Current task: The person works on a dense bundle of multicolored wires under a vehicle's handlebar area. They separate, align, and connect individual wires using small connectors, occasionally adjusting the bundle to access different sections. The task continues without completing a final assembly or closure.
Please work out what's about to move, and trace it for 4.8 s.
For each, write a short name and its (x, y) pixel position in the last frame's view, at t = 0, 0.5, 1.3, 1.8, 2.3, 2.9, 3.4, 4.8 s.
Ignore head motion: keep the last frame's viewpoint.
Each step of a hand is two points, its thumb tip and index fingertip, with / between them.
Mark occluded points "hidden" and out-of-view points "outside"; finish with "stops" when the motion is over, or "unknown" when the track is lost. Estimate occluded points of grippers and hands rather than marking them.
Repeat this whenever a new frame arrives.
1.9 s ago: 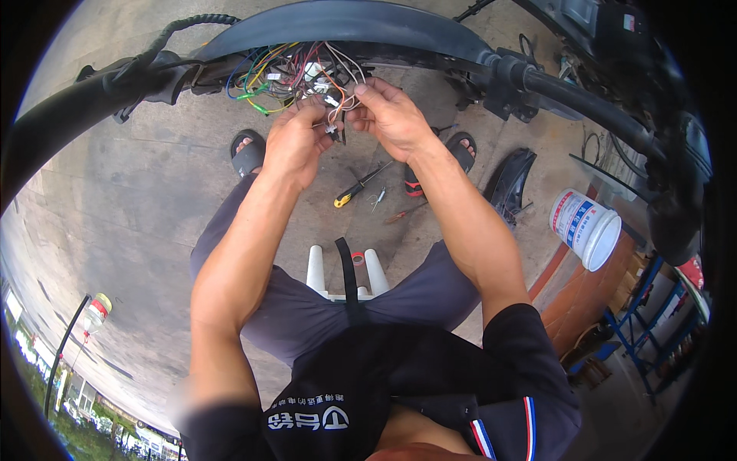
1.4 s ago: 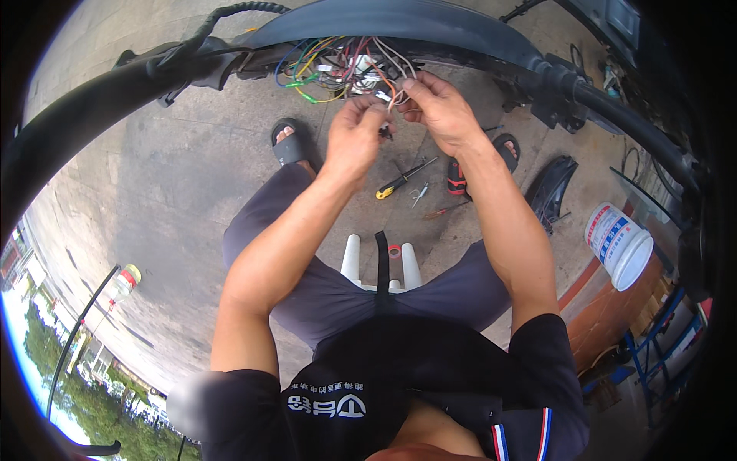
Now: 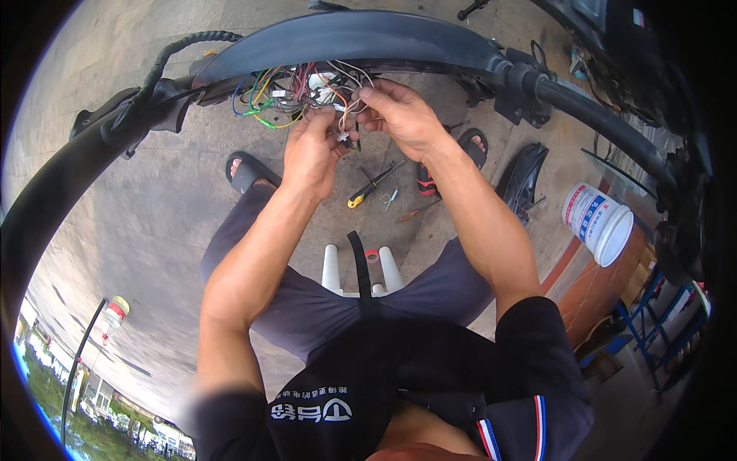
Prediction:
right hand: (364, 92)/(357, 99) (364, 97)/(355, 101) (365, 107)/(359, 97) (365, 109)/(358, 97) (370, 100)/(363, 99) (374, 97)/(370, 95) (371, 101)/(367, 96) (356, 113)/(346, 109)

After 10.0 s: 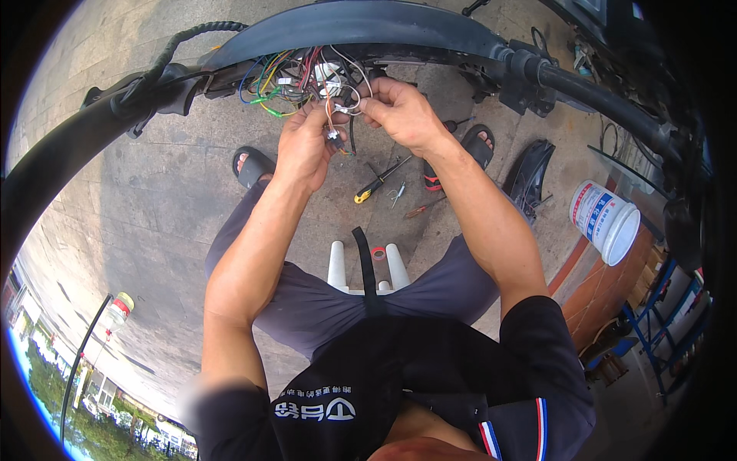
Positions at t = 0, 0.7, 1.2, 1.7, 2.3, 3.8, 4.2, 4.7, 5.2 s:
right hand: (362, 104)/(357, 102) (362, 101)/(356, 99) (363, 96)/(356, 95) (363, 95)/(356, 96) (369, 87)/(361, 84) (365, 90)/(359, 91) (364, 91)/(356, 89) (362, 92)/(354, 93) (359, 98)/(348, 96)

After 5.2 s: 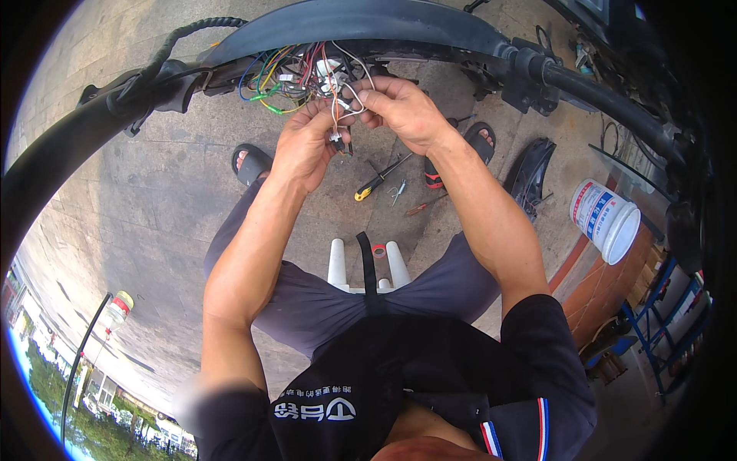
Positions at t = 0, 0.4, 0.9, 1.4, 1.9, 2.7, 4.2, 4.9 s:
right hand: (360, 95)/(349, 93) (357, 97)/(350, 98) (362, 92)/(353, 95) (359, 93)/(352, 94) (361, 90)/(353, 93) (371, 83)/(353, 86) (373, 83)/(368, 81) (365, 97)/(365, 93)

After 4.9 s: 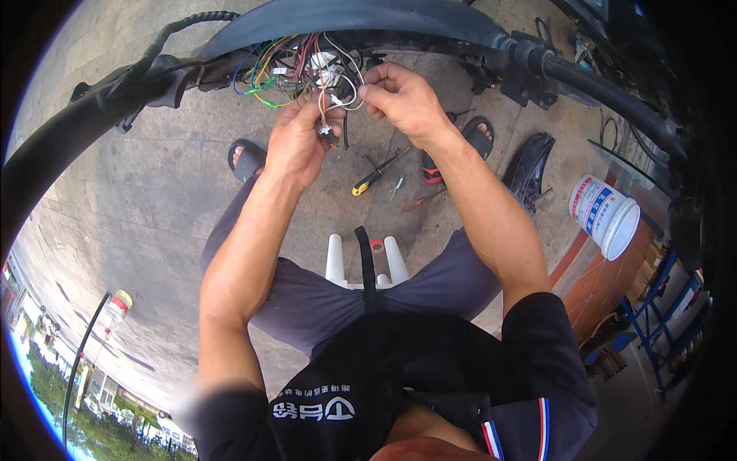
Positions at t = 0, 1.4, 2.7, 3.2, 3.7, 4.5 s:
left hand: (322, 95)/(329, 100) (305, 103)/(323, 100) (297, 110)/(305, 106) (288, 99)/(295, 97) (329, 112)/(326, 102) (290, 105)/(301, 109)
right hand: (362, 90)/(362, 87) (370, 81)/(370, 79) (397, 59)/(395, 58) (386, 67)/(384, 66) (362, 98)/(354, 84) (396, 59)/(388, 56)

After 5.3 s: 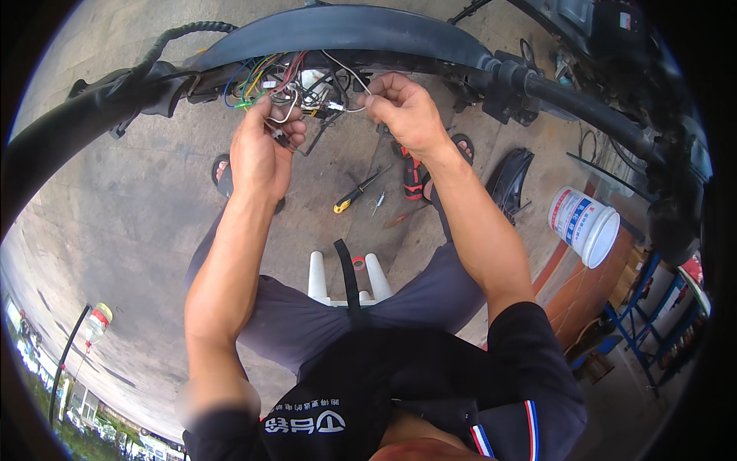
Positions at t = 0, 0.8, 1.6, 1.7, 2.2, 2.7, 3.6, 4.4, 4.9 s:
left hand: (261, 102)/(278, 113) (267, 104)/(296, 110) (278, 112)/(301, 118) (280, 113)/(303, 119) (286, 120)/(306, 117) (297, 128)/(310, 116) (307, 128)/(311, 110) (304, 129)/(301, 117) (297, 127)/(294, 115)
right hand: (368, 100)/(367, 92) (365, 101)/(362, 94) (366, 99)/(361, 95) (366, 99)/(361, 95) (365, 100)/(363, 92) (367, 114)/(353, 115) (344, 146)/(338, 134) stops

